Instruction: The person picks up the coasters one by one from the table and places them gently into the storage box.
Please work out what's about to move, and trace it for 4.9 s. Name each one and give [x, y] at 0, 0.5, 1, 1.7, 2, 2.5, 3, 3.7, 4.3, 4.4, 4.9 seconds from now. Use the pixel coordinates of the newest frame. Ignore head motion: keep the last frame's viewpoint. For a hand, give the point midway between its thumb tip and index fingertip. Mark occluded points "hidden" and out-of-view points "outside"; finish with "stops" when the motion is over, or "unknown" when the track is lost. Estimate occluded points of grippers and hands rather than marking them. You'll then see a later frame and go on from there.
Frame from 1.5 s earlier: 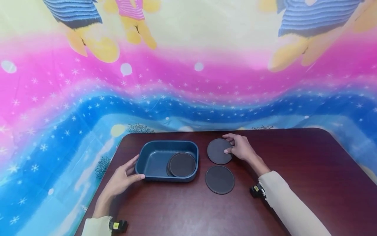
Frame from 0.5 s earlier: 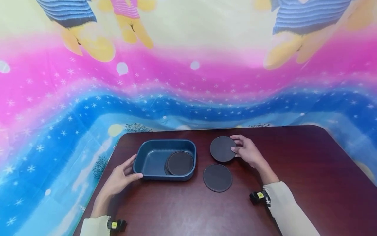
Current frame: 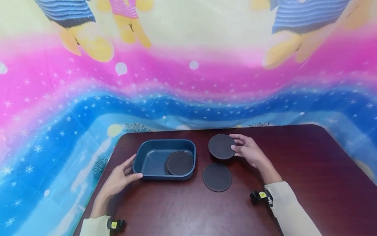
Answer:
round dark brown coaster: [222, 147] [222, 147] [221, 147] [220, 146] [220, 146] [218, 145] [212, 146] [201, 148] [194, 150] [193, 150] [188, 152]
right hand: [233, 141] [232, 141] [231, 141] [231, 140] [231, 140] [229, 140] [223, 140] [212, 142] [205, 143] [204, 143] [199, 145]

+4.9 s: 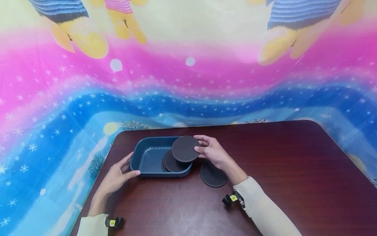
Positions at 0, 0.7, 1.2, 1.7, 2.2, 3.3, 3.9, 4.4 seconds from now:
round dark brown coaster: [186, 149] [180, 150] [178, 152] [178, 153] [177, 154] [176, 156] [177, 159] [177, 159]
right hand: [196, 142] [190, 143] [187, 144] [186, 145] [184, 146] [182, 147] [187, 142] [206, 147]

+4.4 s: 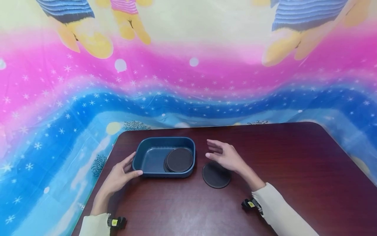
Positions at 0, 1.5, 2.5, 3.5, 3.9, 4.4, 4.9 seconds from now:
round dark brown coaster: [216, 174] [216, 176] [218, 170] [218, 163] [220, 159] [220, 156] [219, 153]
right hand: [208, 147] [220, 172] [223, 163] [228, 156] [230, 153] [231, 151] [230, 148]

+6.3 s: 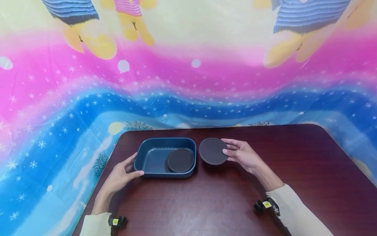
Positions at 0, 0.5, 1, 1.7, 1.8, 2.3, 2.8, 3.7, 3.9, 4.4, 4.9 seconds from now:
round dark brown coaster: [213, 151] [208, 151] [204, 150] [201, 149] [201, 149] [199, 149] [197, 150] [189, 151] [188, 151] [184, 152] [181, 153]
right hand: [224, 145] [219, 145] [215, 145] [212, 143] [211, 143] [209, 144] [207, 144] [199, 144] [197, 144] [194, 146] [191, 146]

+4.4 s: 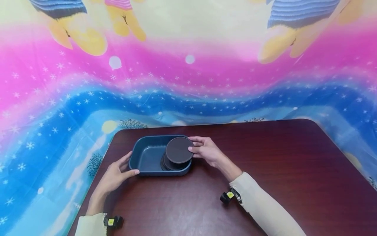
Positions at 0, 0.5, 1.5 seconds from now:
right hand: [190, 144] [186, 144] [182, 145]

